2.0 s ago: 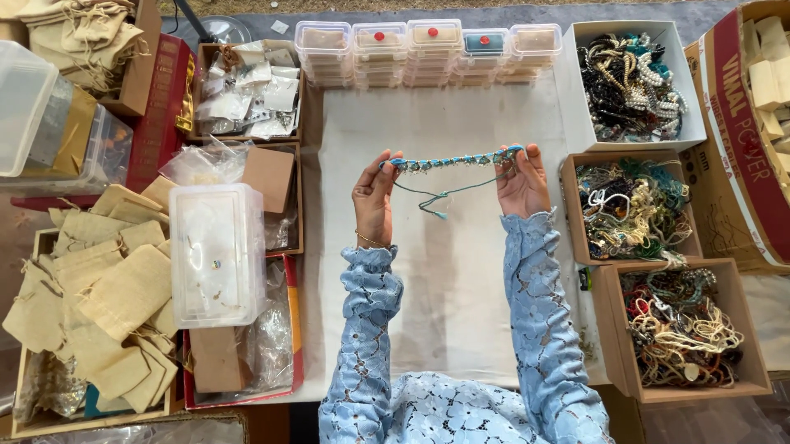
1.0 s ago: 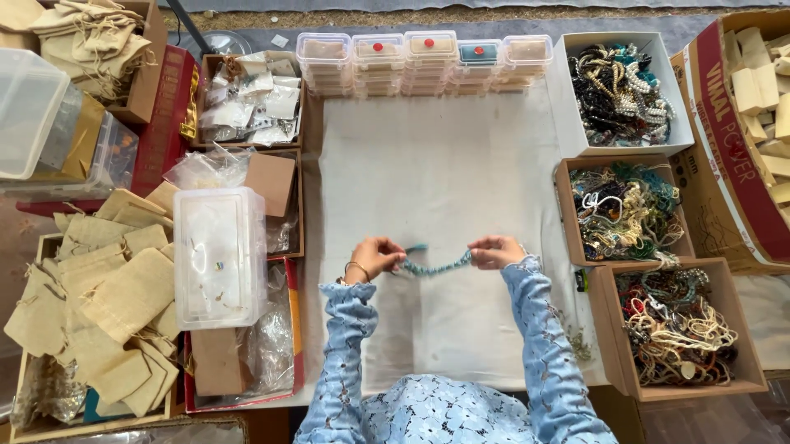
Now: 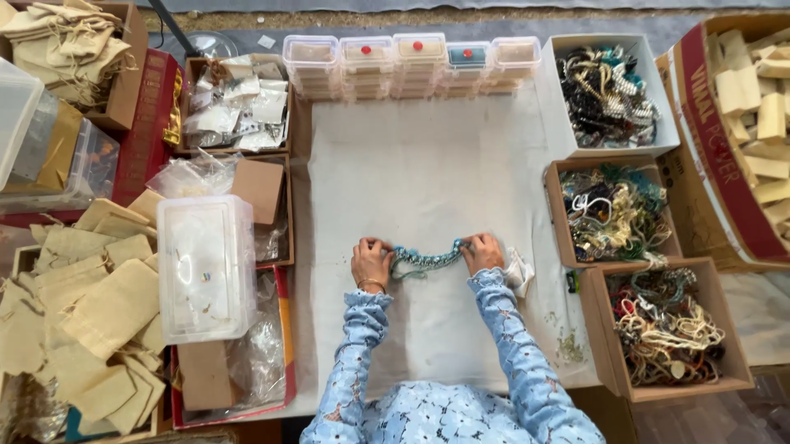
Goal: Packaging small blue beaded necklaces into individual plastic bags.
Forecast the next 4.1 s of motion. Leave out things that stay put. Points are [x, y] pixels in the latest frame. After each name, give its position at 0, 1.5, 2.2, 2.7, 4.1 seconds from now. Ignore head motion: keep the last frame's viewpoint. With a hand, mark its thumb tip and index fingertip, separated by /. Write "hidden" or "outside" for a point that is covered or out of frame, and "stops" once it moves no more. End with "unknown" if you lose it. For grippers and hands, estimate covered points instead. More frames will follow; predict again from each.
blue beaded necklace: [427, 259] [424, 239] [422, 241] [441, 256] [423, 246]
left hand: [392, 252]/[386, 246] [398, 276]/[390, 265] [406, 259]/[351, 222] [395, 254]/[402, 240] [426, 211]/[415, 198]
right hand: [462, 249]/[464, 241] [460, 262]/[463, 248] [464, 246]/[457, 230] [465, 246]/[465, 237] [433, 223]/[427, 216]

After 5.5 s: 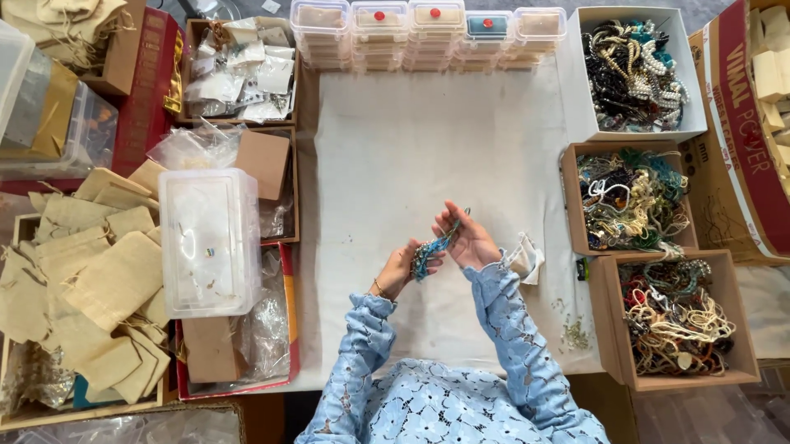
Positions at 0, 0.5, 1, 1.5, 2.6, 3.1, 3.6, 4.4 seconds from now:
blue beaded necklace: [431, 252] [434, 248] [436, 250] [439, 217] [438, 238] [440, 242] [452, 234] [392, 236]
left hand: [411, 239]/[434, 244] [419, 241]/[430, 248] [412, 245]/[425, 246] [416, 234]/[419, 226] [417, 230]/[407, 219] [438, 252]/[443, 231] [444, 245]/[441, 241] [379, 228]/[378, 224]
right hand: [464, 211]/[449, 203] [469, 209]/[456, 202] [465, 210]/[453, 208] [479, 203]/[471, 202] [464, 246]/[467, 239] [449, 245]/[452, 236] [455, 244]/[464, 235] [507, 240]/[518, 233]

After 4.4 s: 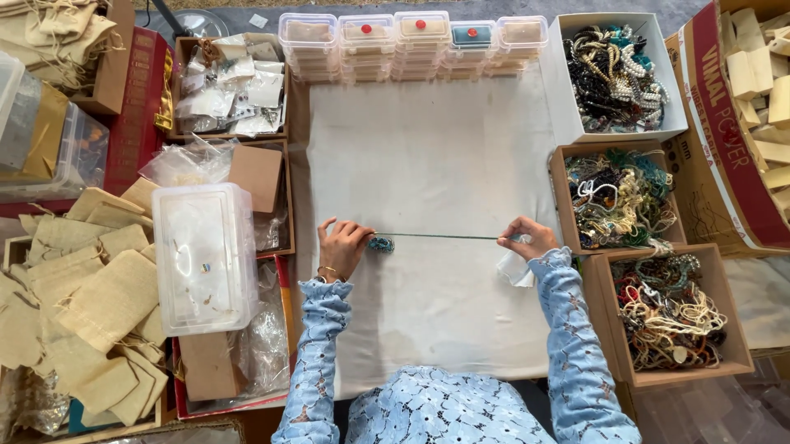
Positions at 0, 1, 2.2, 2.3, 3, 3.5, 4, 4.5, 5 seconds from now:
blue beaded necklace: [385, 243] [405, 237] [405, 254] [401, 254] [405, 245] [408, 242] [416, 241] [410, 243] [407, 242]
left hand: [372, 235]/[370, 231] [397, 248]/[394, 234] [386, 262]/[379, 257] [386, 258]/[375, 252] [386, 235]/[379, 230] [405, 254]/[398, 229] [391, 243]/[388, 235] [387, 241]/[388, 241] [384, 243]/[380, 239]
right hand: [498, 242]/[508, 235] [550, 201]/[558, 198] [425, 248]/[426, 244] [424, 248]/[427, 245] [425, 247]/[427, 246] [439, 244]/[438, 237] [450, 241]/[449, 236] [469, 231]/[472, 226] [467, 230]/[470, 221]

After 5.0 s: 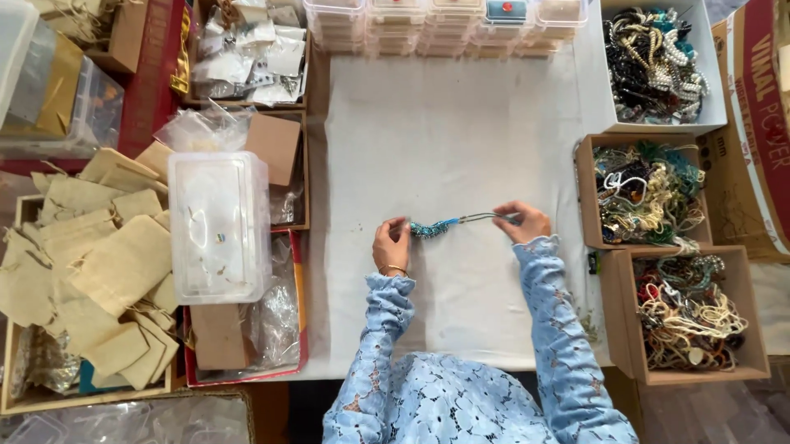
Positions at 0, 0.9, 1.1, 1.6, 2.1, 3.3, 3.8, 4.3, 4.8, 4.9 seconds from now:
blue beaded necklace: [432, 227] [417, 212] stops
small clear plastic bag: hidden hidden hidden hidden hidden [176, 208] [211, 201] [309, 239] [414, 225] [419, 227]
left hand: [408, 226]/[404, 222] [433, 240]/[435, 232] [498, 259]/[499, 245] [323, 370]/[321, 360] [345, 353]/[345, 340] [198, 242]/[160, 222] [223, 220]/[214, 210] [306, 242]/[302, 232] [398, 237]/[397, 232] [403, 237]/[403, 232]
right hand: [496, 219]/[500, 210] [439, 257]/[454, 210] [438, 262]/[446, 214] [438, 260]/[441, 215] [440, 259]/[440, 218] [438, 264]/[439, 225] [441, 273]/[442, 234] [448, 272]/[450, 233] [449, 271]/[454, 228] [451, 250]/[459, 222]

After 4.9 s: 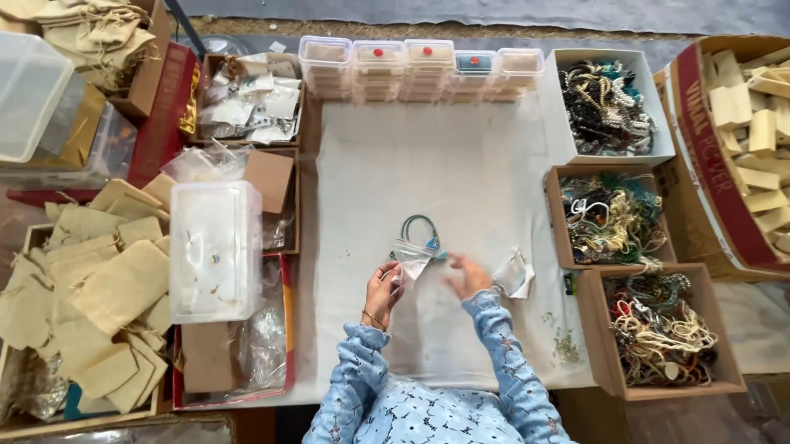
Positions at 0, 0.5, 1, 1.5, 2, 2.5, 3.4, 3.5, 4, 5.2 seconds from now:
small clear plastic bag: [411, 259] [418, 269] [422, 266] [409, 260] [410, 269] [407, 270] [378, 283] [374, 285] [369, 284] [377, 288]
left hand: [396, 268]/[396, 264] [405, 275]/[405, 267] [402, 271]/[396, 260] [400, 276]/[379, 264] [391, 273]/[379, 269] [395, 280]/[385, 258] [367, 273]/[377, 263] [366, 273]/[375, 262] [364, 271]/[373, 260] [373, 274]/[381, 265]
right hand: [443, 280]/[449, 253] [431, 264]/[432, 261] [438, 259]/[442, 257] [432, 260]/[436, 255] [428, 272]/[429, 263] [427, 275]/[428, 252] [396, 271]/[391, 254] [391, 276]/[387, 257] [405, 274]/[400, 265] [410, 266]/[420, 242]

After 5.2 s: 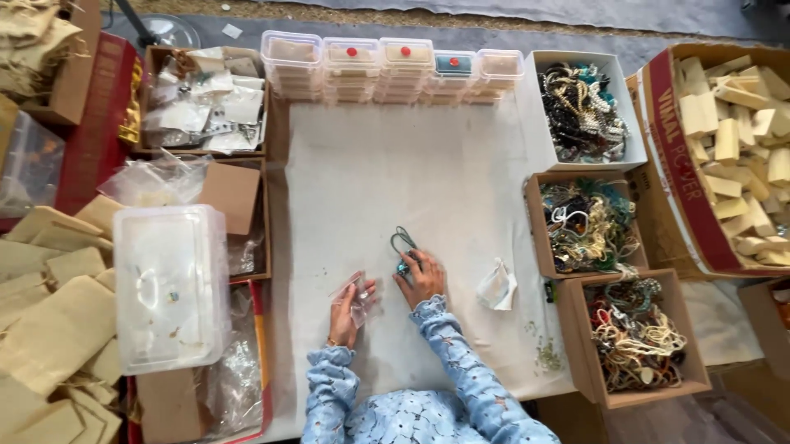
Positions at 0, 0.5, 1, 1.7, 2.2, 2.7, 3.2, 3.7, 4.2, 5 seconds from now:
blue beaded necklace: [405, 254] [398, 249] [406, 251] [414, 269] [399, 273] [405, 274] [406, 277] [405, 277] [409, 275] [411, 271]
small clear plastic bag: [357, 298] [354, 295] [365, 285] hidden hidden hidden hidden hidden hidden hidden
left hand: [352, 285]/[359, 273] [348, 285]/[356, 273] [358, 296]/[358, 266] [390, 288]/[388, 264] [402, 266]/[399, 254] [417, 288]/[415, 259] [407, 275]/[410, 257] [408, 282]/[384, 254] [412, 294]/[413, 290] [417, 280]/[416, 275]
right hand: [392, 276]/[403, 251] [400, 266]/[398, 251] [411, 259]/[412, 246] [424, 272]/[419, 261] [409, 275]/[403, 266] [411, 273]/[403, 267] [418, 269]/[409, 267] [415, 275]/[412, 262] stops

